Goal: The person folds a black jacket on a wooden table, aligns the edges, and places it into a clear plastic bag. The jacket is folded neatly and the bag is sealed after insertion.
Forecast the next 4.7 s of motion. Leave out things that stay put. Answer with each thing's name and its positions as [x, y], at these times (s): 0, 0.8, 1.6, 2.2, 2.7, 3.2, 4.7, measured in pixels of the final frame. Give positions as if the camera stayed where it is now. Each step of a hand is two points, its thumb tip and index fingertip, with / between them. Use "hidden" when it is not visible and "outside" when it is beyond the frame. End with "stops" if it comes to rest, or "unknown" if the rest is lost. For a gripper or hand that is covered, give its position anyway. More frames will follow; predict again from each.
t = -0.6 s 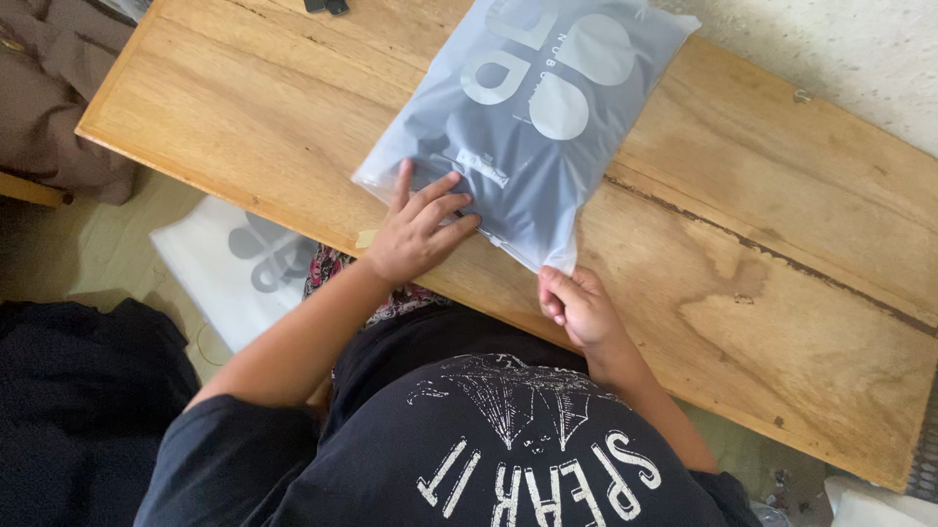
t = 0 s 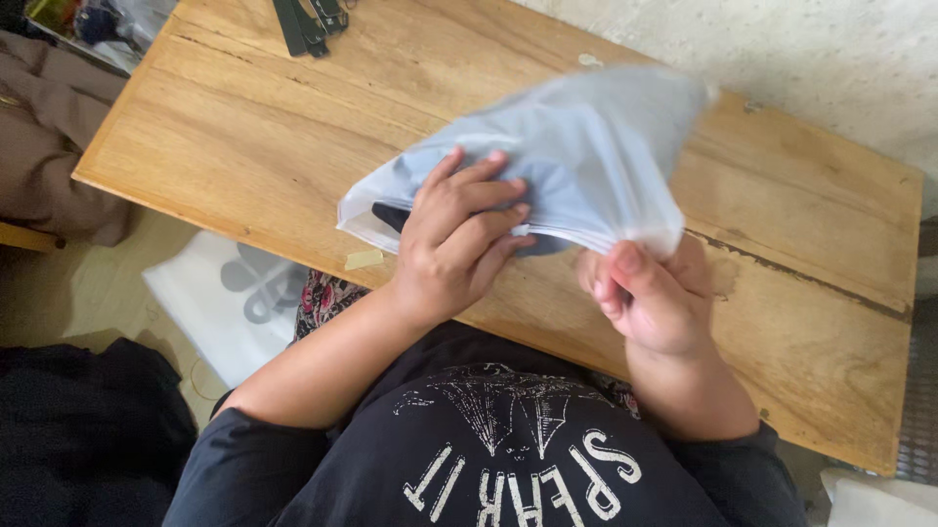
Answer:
frosted plastic bag with folded dark garment: [535, 168] [637, 226] outside hidden hidden hidden hidden
black jacket: [88, 432] [88, 432] [88, 432] [88, 432] [52, 475] outside [523, 150]
left hand: [522, 240]/[517, 216] [548, 187]/[537, 177] [521, 182]/[517, 137] [215, 127]/[191, 102] [28, 493]/outside outside [286, 25]/[311, 31]
right hand: [636, 253]/[612, 280] [878, 318]/[793, 377] outside/[933, 464] [640, 336]/[646, 332] [571, 348]/[574, 328] [522, 320]/[514, 288] [810, 53]/[796, 25]

